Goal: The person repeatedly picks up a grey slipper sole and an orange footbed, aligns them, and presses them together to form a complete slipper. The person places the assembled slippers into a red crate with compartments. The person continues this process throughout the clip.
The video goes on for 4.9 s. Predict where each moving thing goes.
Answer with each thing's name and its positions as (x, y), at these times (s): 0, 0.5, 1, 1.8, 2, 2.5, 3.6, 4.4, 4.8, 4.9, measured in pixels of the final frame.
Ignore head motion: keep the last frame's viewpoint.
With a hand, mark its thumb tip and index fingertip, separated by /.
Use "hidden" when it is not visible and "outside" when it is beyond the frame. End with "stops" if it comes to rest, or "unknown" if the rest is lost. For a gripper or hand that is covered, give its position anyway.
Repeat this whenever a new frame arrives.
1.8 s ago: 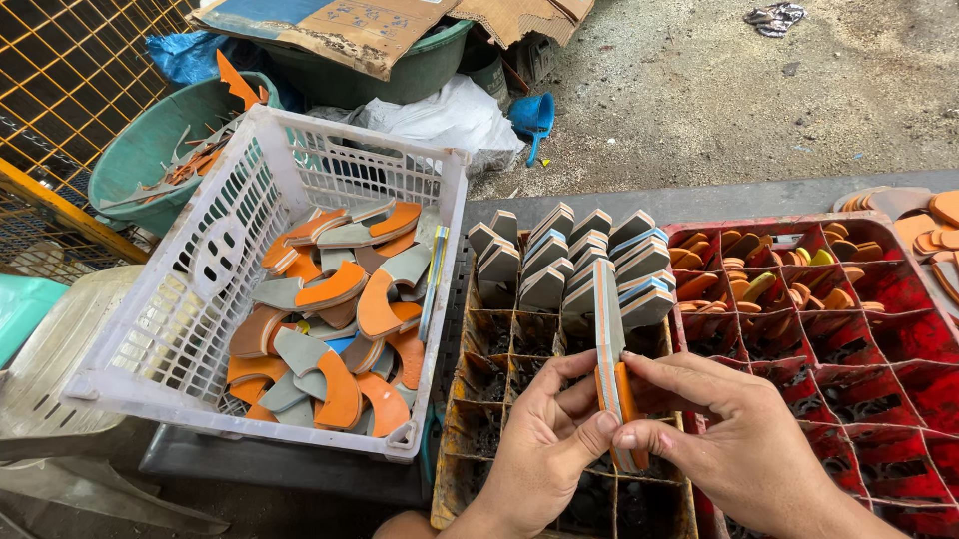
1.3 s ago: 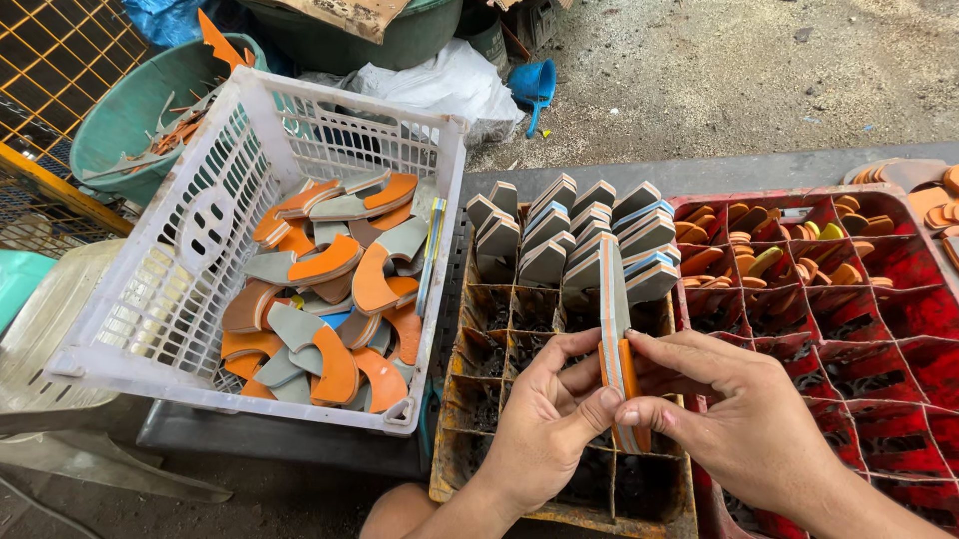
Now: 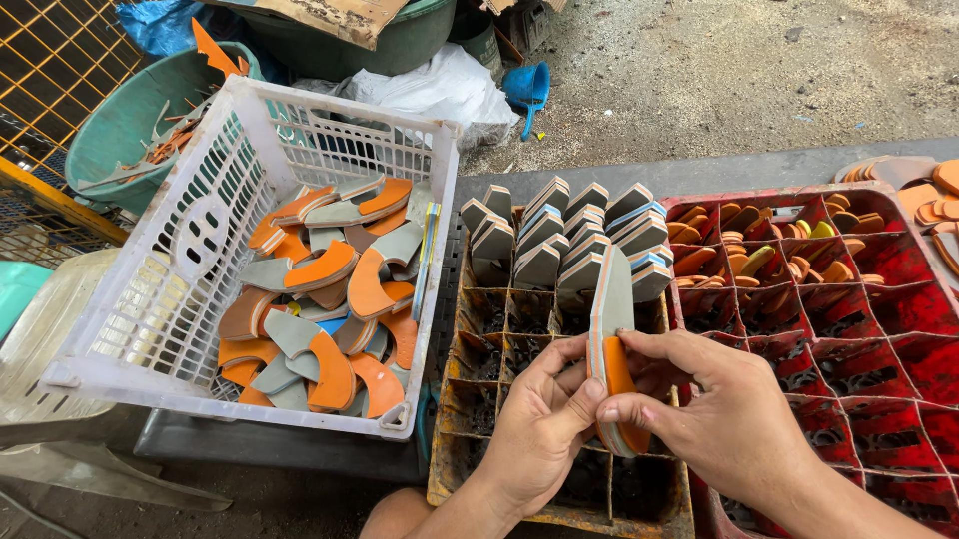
grey sole with orange footbed attached: (613, 352) (622, 355) (631, 361) (678, 359) (671, 368) (658, 364) (651, 361) (664, 373) (720, 423) (712, 419)
left hand: (601, 379)/(611, 341) (606, 381)/(618, 345) (602, 379)/(624, 348) (636, 403)/(641, 386) (644, 409)/(647, 382) (650, 414)/(669, 405) (645, 409)/(668, 411) (657, 426)/(684, 416) (635, 369)/(737, 436) (635, 373)/(729, 425)
right hand: (611, 407)/(628, 334) (621, 416)/(634, 344) (625, 405)/(646, 344) (659, 376)/(646, 320) (658, 387)/(657, 339) (649, 375)/(665, 341) (636, 381)/(630, 347) (730, 334)/(678, 329) (786, 314)/(715, 404) (780, 318)/(713, 402)

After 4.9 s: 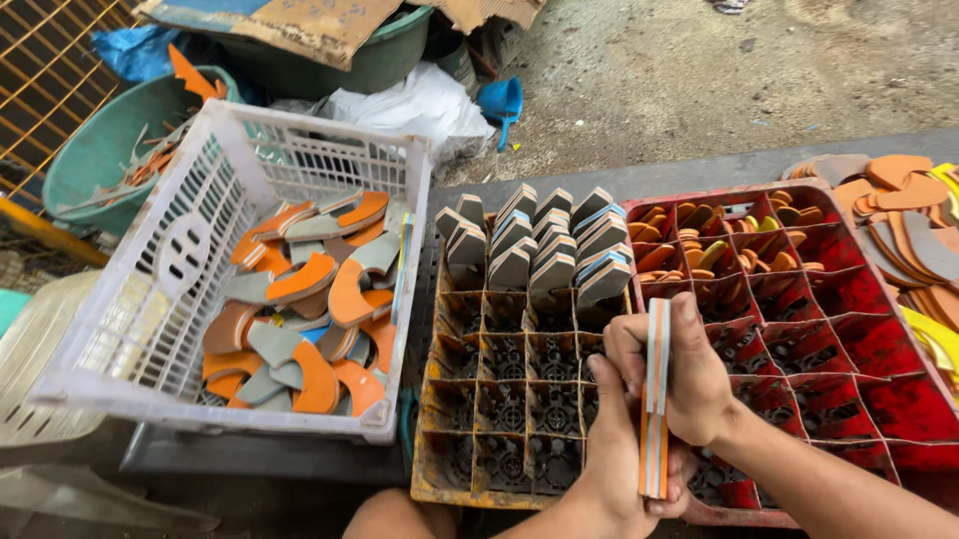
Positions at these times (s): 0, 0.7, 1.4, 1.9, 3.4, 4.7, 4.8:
grey sole with orange footbed attached: (655, 398) (615, 358) (685, 425) (632, 395) (614, 383) (279, 255) (279, 255)
left hand: (588, 362)/(674, 404) (552, 395)/(581, 407) (596, 450)/(638, 469) (636, 491)/(646, 455) (623, 467)/(617, 422) (558, 366)/(553, 354) (552, 374)/(545, 365)
right hand: (698, 300)/(653, 383) (626, 404)/(608, 354) (688, 465)/(653, 433) (642, 405)/(609, 346) (634, 403)/(604, 409) (788, 233)/(786, 221) (789, 229)/(793, 219)

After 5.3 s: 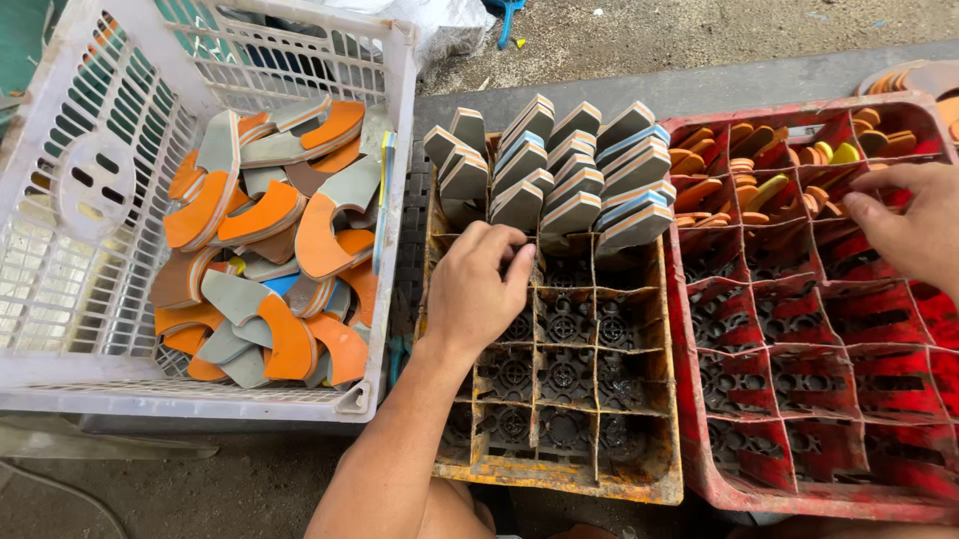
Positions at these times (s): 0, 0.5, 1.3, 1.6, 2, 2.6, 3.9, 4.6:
grey layered slipper sole: (634, 229) (634, 229) (663, 216) (591, 197) (698, 257) (703, 250) (719, 267) (715, 265)
left hand: (529, 250)/(521, 243) (621, 256)/(582, 241) (653, 238)/(626, 216) (614, 221)/(583, 193) (696, 296)/(676, 243) (697, 281)/(686, 231) (709, 296)/(708, 248) (707, 292)/(703, 244)
right hand: (852, 197)/(862, 186) (871, 204)/(862, 185) (918, 184)/(934, 169) (878, 200)/(886, 181) (860, 202)/(844, 180) (885, 179)/(875, 166) (880, 183)/(858, 164) (835, 205)/(813, 179)

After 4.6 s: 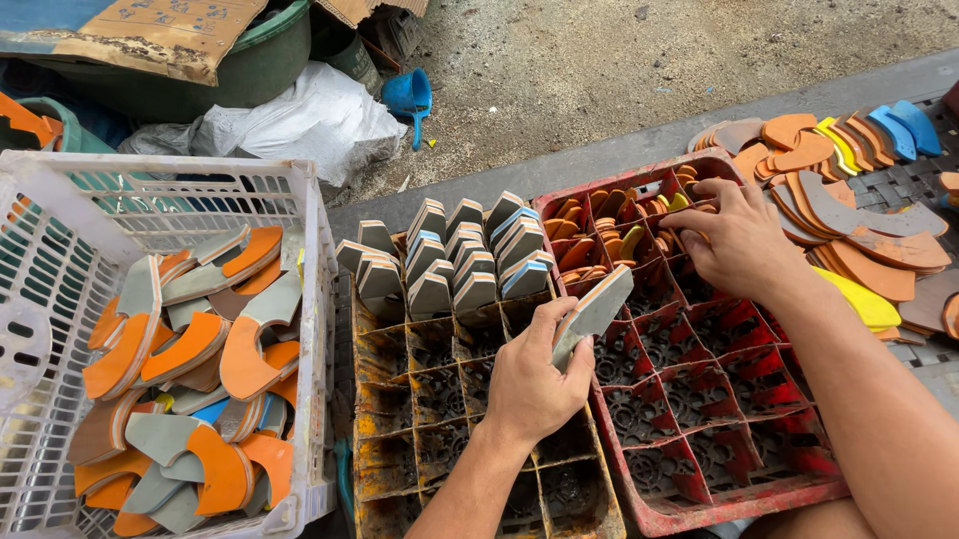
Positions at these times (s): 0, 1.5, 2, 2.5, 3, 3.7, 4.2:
grey layered slipper sole: (590, 316) (586, 313) (574, 301) (530, 293) (550, 284) (549, 301) (553, 299)
orange curved footbed: hidden (698, 217) (611, 350) (779, 367) (740, 307) (768, 307) (784, 307)
smudged orange curved footbed: hidden (681, 223) (576, 329) (574, 335) (585, 332) (685, 315) (692, 258)
left hand: (588, 342)/(574, 301) (584, 340)/(569, 292) (568, 321)/(586, 332) (555, 315)/(562, 330) (572, 322)/(569, 338) (564, 325)/(527, 284) (560, 322)/(527, 279)
right hand: (687, 240)/(666, 223) (721, 202)/(732, 198) (642, 315)/(639, 302) (763, 294)/(734, 290) (667, 318)/(673, 297) (706, 307)/(729, 306) (710, 246)/(726, 220)

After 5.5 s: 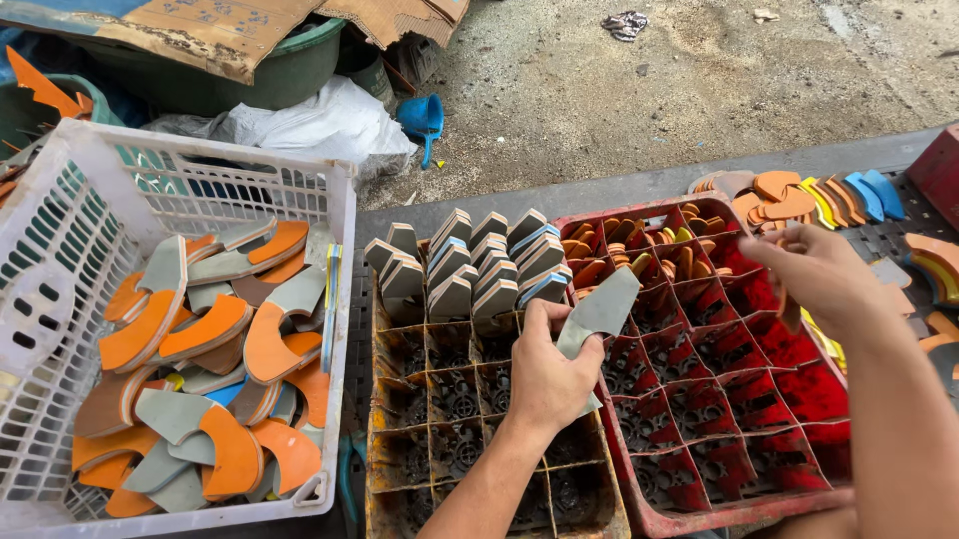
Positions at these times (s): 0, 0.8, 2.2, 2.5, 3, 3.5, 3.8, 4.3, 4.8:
orange curved footbed: (788, 304) (666, 354) (650, 341) (658, 341) (619, 333) (623, 344) stops
left hand: (597, 335)/(571, 317) (595, 320)/(582, 315) (571, 315)/(590, 302) (581, 322)/(595, 314) (584, 318)/(598, 294) (598, 323)/(601, 296) stops
right hand: (749, 249)/(761, 255) (665, 313)/(638, 295) (657, 340)/(661, 322) (656, 327)/(661, 326) (620, 333)/(625, 298) (618, 334)/(618, 313) (616, 335)/(615, 316) stops

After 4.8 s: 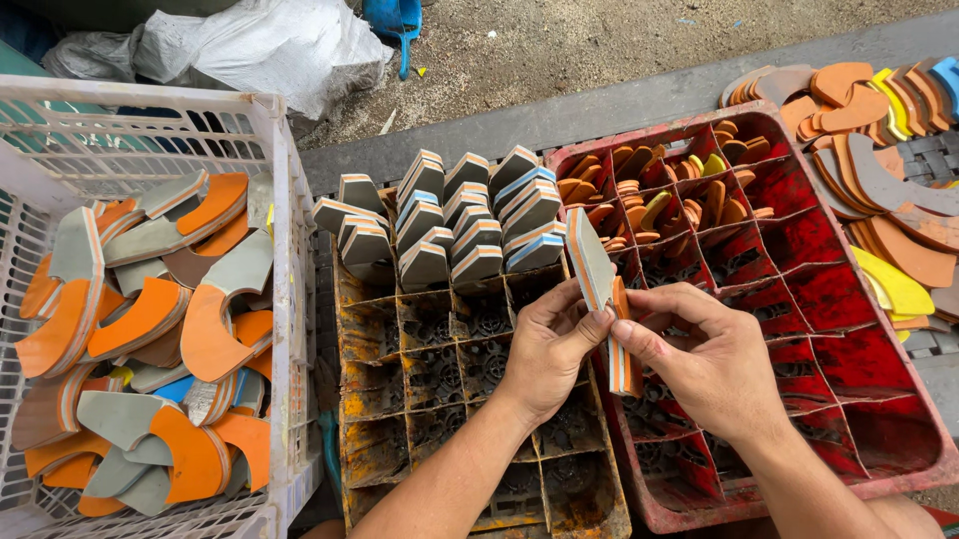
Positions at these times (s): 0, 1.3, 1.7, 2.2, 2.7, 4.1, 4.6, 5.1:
grey layered slipper sole: (602, 295) (575, 282) (579, 287) (607, 335) (641, 287) (673, 289) (686, 320) (655, 295)
orange curved footbed: (626, 335) (607, 315) (608, 325) (630, 383) (638, 345) (664, 337) (673, 361) (644, 345)
left hand: (609, 311)/(612, 272) (591, 295)/(579, 268) (595, 302)/(582, 267) (629, 365)/(618, 254) (626, 349)/(627, 328) (636, 378)/(623, 366) (638, 384)/(628, 377) (635, 349)/(615, 350)
right hand: (621, 330)/(625, 301) (625, 373)/(606, 345) (625, 380)/(607, 350) (639, 347)/(622, 320) (655, 318)/(658, 306) (726, 315)/(709, 281) (700, 324)/(675, 301) (643, 321)/(639, 285)

